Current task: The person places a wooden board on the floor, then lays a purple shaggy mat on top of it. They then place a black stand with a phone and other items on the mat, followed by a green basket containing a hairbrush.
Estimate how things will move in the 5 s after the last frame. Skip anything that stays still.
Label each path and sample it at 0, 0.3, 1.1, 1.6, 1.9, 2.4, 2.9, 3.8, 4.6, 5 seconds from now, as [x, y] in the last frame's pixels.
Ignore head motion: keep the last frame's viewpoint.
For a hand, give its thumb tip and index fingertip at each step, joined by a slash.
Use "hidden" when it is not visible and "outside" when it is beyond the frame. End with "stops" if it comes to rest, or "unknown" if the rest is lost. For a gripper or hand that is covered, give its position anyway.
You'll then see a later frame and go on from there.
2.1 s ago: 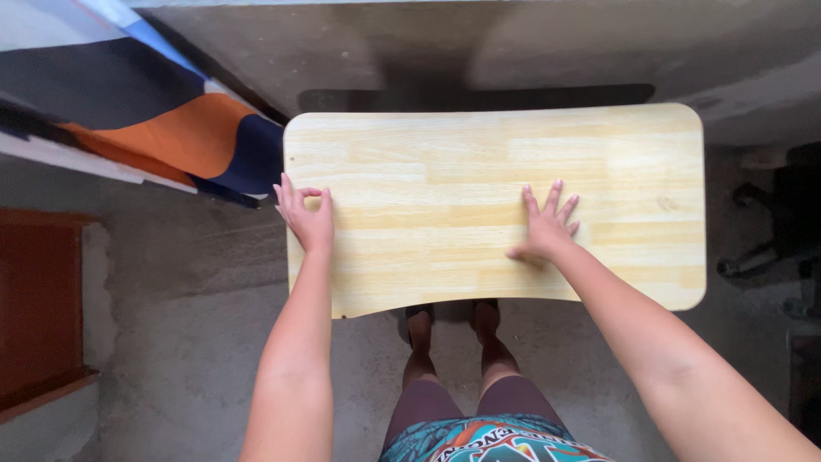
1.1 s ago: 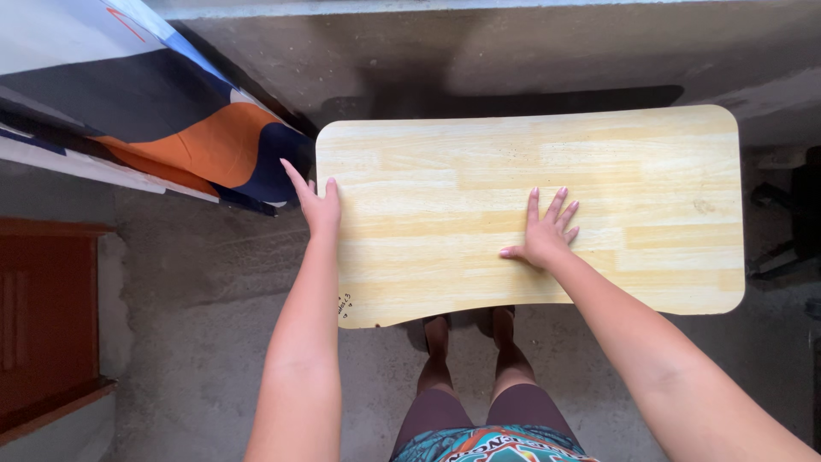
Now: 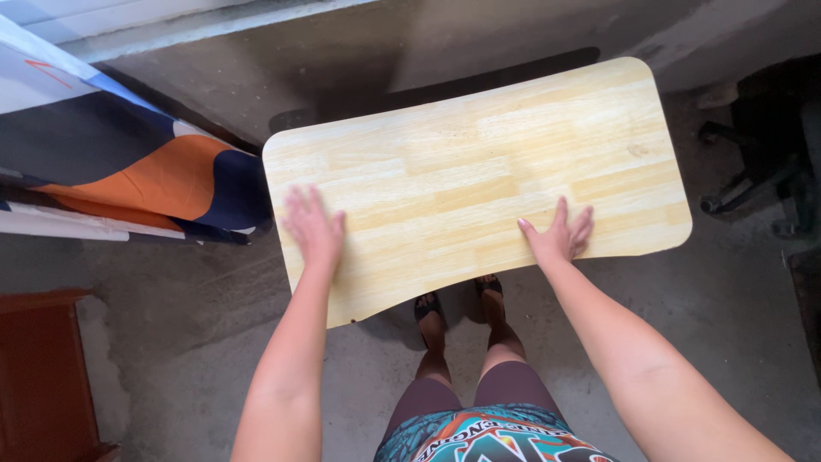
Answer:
light wooden folding table: [477, 189] [477, 189] [477, 189] [477, 189] [492, 203] [516, 213] [527, 212] [633, 231] [734, 209] [762, 211]
left hand: [341, 214]/[310, 185] [404, 208]/[384, 165] [367, 214]/[324, 185] [406, 173]/[383, 128] [400, 181]/[373, 150] [418, 188]/[391, 163] [416, 185]/[381, 163] [478, 212]/[446, 199] [551, 221]/[515, 215] [570, 238]/[533, 236]
right hand: [519, 223]/[566, 198] [503, 228]/[547, 192] [501, 238]/[535, 197] [521, 273]/[485, 235] [542, 281]/[497, 246] [572, 279]/[523, 247] [581, 254]/[534, 233] [683, 244]/[622, 235] [763, 207]/[709, 206] [794, 197]/[731, 200]

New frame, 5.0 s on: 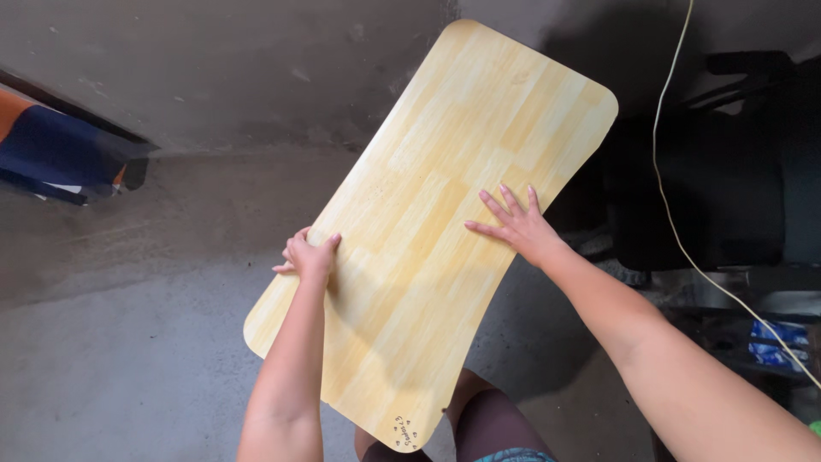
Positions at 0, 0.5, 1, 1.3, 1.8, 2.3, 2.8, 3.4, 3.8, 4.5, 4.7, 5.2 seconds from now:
light wooden folding table: [428, 231] [435, 238] [425, 231] [425, 231] [428, 232] [461, 229] [522, 236] [513, 226] [520, 229] [522, 223] [516, 223] [512, 218]
left hand: [340, 237]/[310, 230] [343, 250]/[313, 241] [345, 229]/[324, 209] [347, 215]/[337, 196] [347, 204]/[354, 192] [369, 221]/[377, 203] [421, 252]/[425, 239] [418, 240]/[412, 237] [429, 226]/[429, 212] [430, 221]/[433, 206] [425, 222]/[429, 205] [423, 221]/[427, 211]
right hand: [523, 228]/[467, 222] [524, 240]/[473, 224] [492, 247]/[505, 217] [486, 252]/[533, 234] [509, 258]/[513, 250] [539, 232]/[541, 224] [584, 219]/[581, 203] [575, 231]/[581, 216] [586, 240]/[594, 237] [593, 234]/[615, 225] [586, 237]/[608, 229] [584, 234]/[605, 225]

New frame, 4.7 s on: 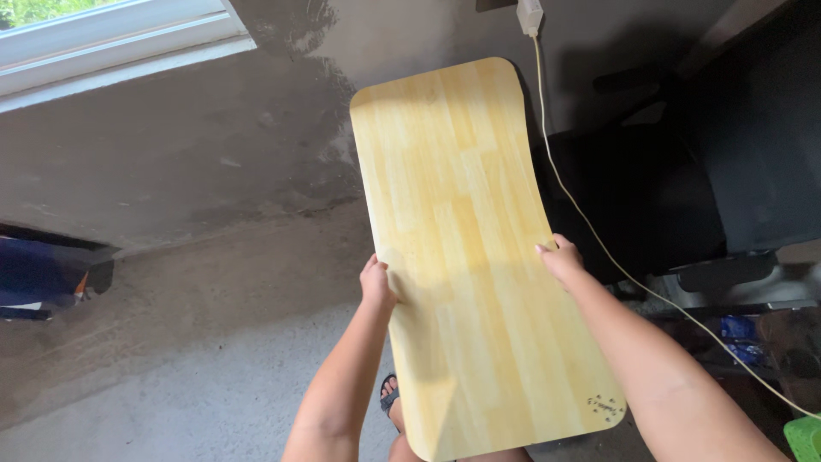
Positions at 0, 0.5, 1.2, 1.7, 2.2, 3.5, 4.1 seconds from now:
left hand: [386, 266]/[387, 249] [385, 265]/[388, 254] [386, 269]/[387, 257] [384, 275]/[383, 263] [389, 270]/[387, 270] [396, 277]/[369, 265] [486, 348]/[465, 296]
right hand: [538, 248]/[556, 235] [535, 245]/[552, 232] [537, 241]/[551, 228] [538, 246]/[556, 232] [544, 256]/[567, 250] [544, 262]/[566, 248] [540, 328]/[542, 292]

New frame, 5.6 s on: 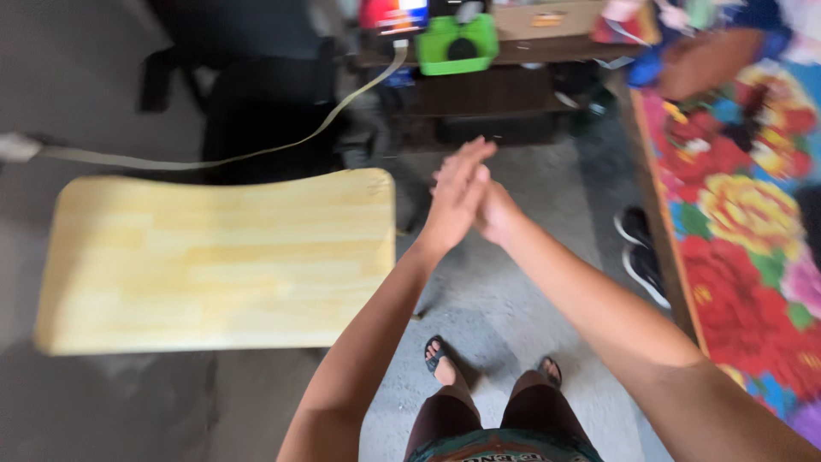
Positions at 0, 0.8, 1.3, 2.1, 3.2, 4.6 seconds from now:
left hand: [484, 174]/[492, 147] [690, 268]/[694, 259] [783, 339]/[784, 337] outside outside [811, 156]/outside
right hand: [470, 161]/[447, 159] [774, 332]/[775, 330] outside outside outside outside

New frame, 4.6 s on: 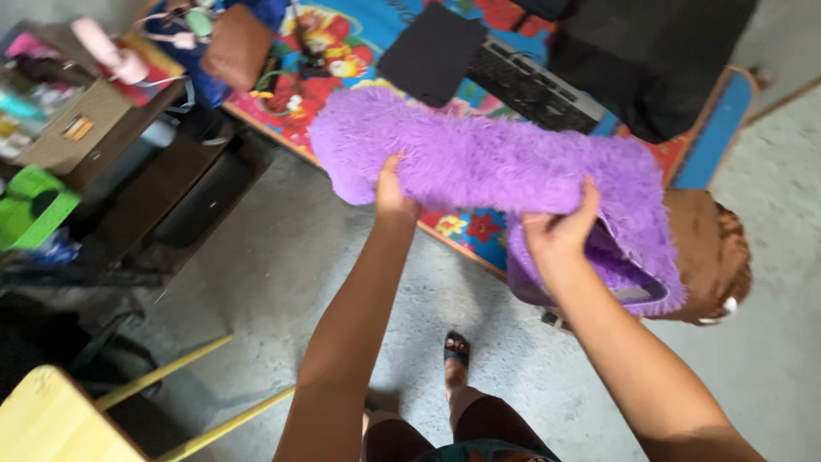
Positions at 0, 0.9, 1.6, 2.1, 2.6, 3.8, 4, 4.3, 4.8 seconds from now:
purple shaggy mat: [500, 167] [238, 329] outside outside outside outside outside outside outside
left hand: [403, 152]/[417, 141] [30, 411]/[41, 376] outside outside outside outside outside outside outside
right hand: [588, 179]/[564, 165] [379, 226]/[366, 214] [70, 411]/[58, 396] outside outside outside/[220, 423] [231, 460]/[220, 421] [237, 461]/[227, 420] [227, 401]/[248, 354]

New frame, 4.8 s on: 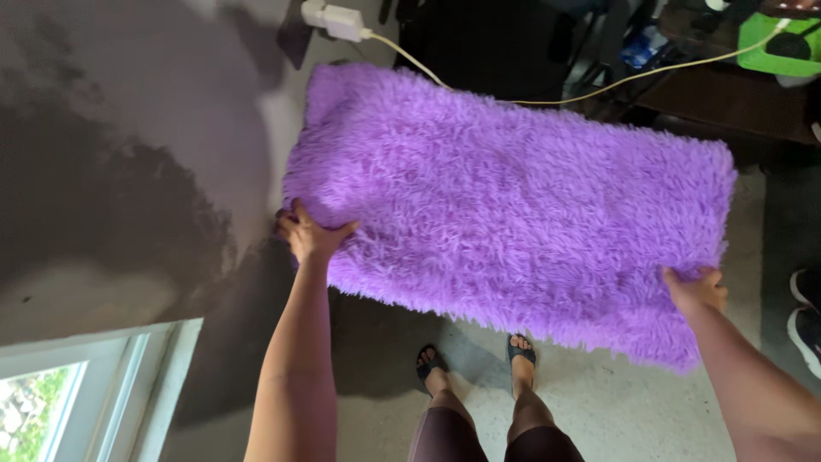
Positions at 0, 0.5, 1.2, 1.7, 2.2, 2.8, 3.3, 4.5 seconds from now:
purple shaggy mat: [511, 208] [493, 223] [514, 221] [527, 220] [537, 231] [523, 234] stops
left hand: [356, 228]/[293, 198] [341, 239]/[280, 211] [342, 228]/[286, 213] [304, 222]/[288, 221] [338, 195]/[316, 195] [359, 205]/[326, 189] [366, 208]/[333, 191] [522, 274]/[492, 244]
right hand: [657, 265]/[710, 260] [663, 264]/[684, 259] [511, 243]/[517, 208] [470, 255]/[471, 214] [441, 247]/[443, 207] [556, 241]/[575, 214] [639, 256]/[668, 237] [561, 252]/[550, 225]

